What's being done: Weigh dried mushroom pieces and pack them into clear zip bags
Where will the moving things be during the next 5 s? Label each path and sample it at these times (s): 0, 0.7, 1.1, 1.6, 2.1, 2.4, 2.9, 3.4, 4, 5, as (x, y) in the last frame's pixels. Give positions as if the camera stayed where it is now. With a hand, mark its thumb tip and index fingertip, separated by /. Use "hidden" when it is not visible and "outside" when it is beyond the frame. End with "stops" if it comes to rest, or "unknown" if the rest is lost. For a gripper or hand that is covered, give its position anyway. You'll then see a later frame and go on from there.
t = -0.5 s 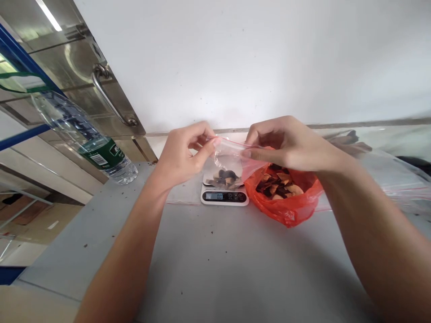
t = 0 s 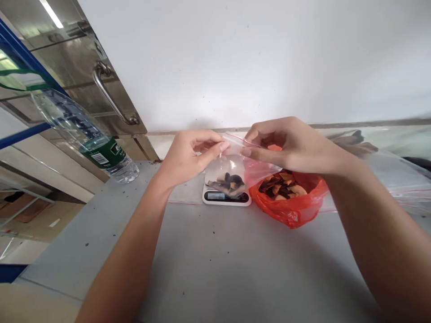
clear zip bag of dried mushroom pieces: (236, 167) (251, 178) (234, 158) (282, 120) (423, 97) (352, 156) stops
red plastic bag of dried mushrooms: (288, 192) (288, 192) (288, 192) (288, 192) (288, 192) (325, 174) (300, 180) (295, 177) (288, 173) (286, 179)
left hand: (228, 145)/(230, 155) (242, 155)/(239, 169) (226, 139)/(224, 150) (249, 155)/(245, 130) (323, 192)/(314, 193) (321, 194)/(311, 192) (273, 211)/(273, 189) (253, 197)/(260, 200) (258, 184)/(253, 188) (231, 168)/(227, 169)
right hand: (231, 155)/(256, 160) (231, 149)/(253, 157) (240, 152)/(268, 157) (303, 112)/(336, 120) outside (381, 171)/(354, 164) (314, 156)/(311, 137) (316, 147)/(306, 128) (261, 183)/(255, 181) (282, 149)/(278, 153)

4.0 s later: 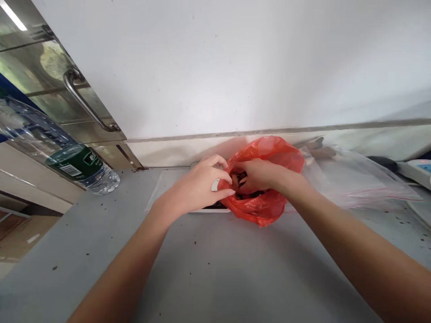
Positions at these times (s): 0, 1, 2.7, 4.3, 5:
red plastic bag of dried mushrooms: (263, 180) (253, 186) stops
handful of dried mushroom pieces: hidden (264, 155) (208, 179) stops
left hand: (236, 191)/(233, 195) (208, 177)/(207, 177) (198, 180)/(198, 179) (183, 194)/(183, 188) (166, 213)/(169, 207)
right hand: (242, 189)/(238, 186) (257, 155)/(255, 160) unknown

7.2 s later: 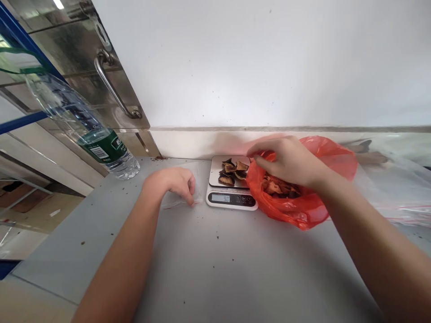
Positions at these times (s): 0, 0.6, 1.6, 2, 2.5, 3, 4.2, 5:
clear zip bag with red seal: (185, 192) (181, 195) (195, 193) (198, 186) (210, 169) (189, 180) (200, 185) (187, 178)
handful of dried mushroom pieces: (233, 172) (233, 172) hidden hidden hidden (231, 170) (235, 164) (224, 169)
left hand: (193, 207)/(188, 199) (191, 197)/(192, 198) (213, 178)/(204, 166) (209, 167)/(197, 155) (228, 192)/(225, 135) (211, 188)/(203, 165) (233, 190)/(226, 162) (211, 179)/(204, 159)
right hand: (256, 157)/(246, 164) (272, 172)/(282, 180) (220, 181)/(232, 168) (227, 179)/(217, 185) (210, 173)/(215, 157) (224, 181)/(227, 164) (218, 176)/(215, 164) (221, 170)/(213, 167)

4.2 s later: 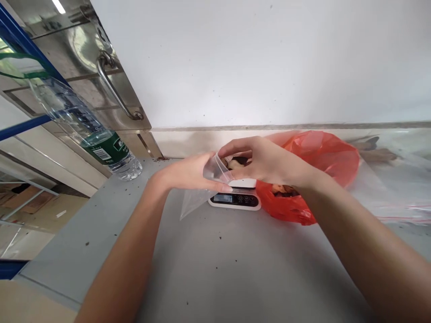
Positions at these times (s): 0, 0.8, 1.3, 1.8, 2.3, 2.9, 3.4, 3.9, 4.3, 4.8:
clear zip bag with red seal: (202, 186) (188, 178) (192, 182) (193, 182) (186, 185) (192, 170) (249, 175) (244, 167) (252, 164) (245, 163)
handful of dried mushroom pieces: (237, 164) (226, 168) (185, 188) (186, 190) (172, 193) (195, 182) (252, 197) (238, 186) (250, 188) (241, 184)
left hand: (236, 190)/(228, 162) (213, 180)/(205, 159) (215, 184)/(209, 165) (217, 189)/(211, 170) (206, 197)/(203, 179) (203, 172)/(211, 142) (252, 178)/(254, 166) (239, 156)/(232, 146) (239, 147)/(231, 151) (233, 136)/(232, 143)
right hand: (220, 176)/(217, 164) (223, 170)/(215, 167) (235, 174)/(227, 178) (223, 168)/(222, 160) (234, 179)/(211, 182) (237, 160)/(215, 134) (261, 155)/(277, 158) (273, 154)/(287, 161) (273, 143)/(298, 151) (273, 154)/(287, 160)

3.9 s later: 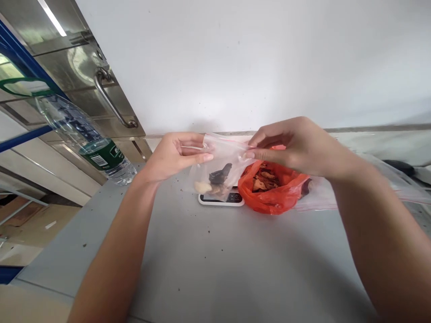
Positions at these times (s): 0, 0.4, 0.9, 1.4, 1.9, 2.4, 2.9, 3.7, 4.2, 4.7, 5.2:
clear zip bag with red seal: (221, 167) (227, 164) (222, 164) (223, 167) (224, 172) (229, 174) (233, 170) (245, 177) (229, 162) (252, 146) (272, 148)
handful of dried mushroom pieces: (215, 182) (224, 182) (218, 180) (217, 186) (219, 188) (223, 191) (225, 186) (228, 193) (217, 180) (230, 167) (248, 168)
left hand: (218, 158)/(214, 151) (216, 151)/(211, 154) (212, 143)/(212, 148) (213, 142)/(212, 152) (221, 146)/(216, 154) (222, 147)/(223, 154) (226, 156)/(225, 164) (234, 165)/(229, 178) (222, 146)/(215, 159) (233, 167)/(230, 158) (252, 152)/(237, 139)
right hand: (238, 155)/(252, 161) (238, 148)/(258, 153) (241, 156)/(254, 160) (239, 162)/(251, 165) (233, 163)/(248, 168) (231, 165)/(254, 165) (231, 158)/(249, 162) (235, 153)/(259, 158) (244, 148)/(260, 156) (264, 147)/(292, 152) (279, 163)/(267, 162)

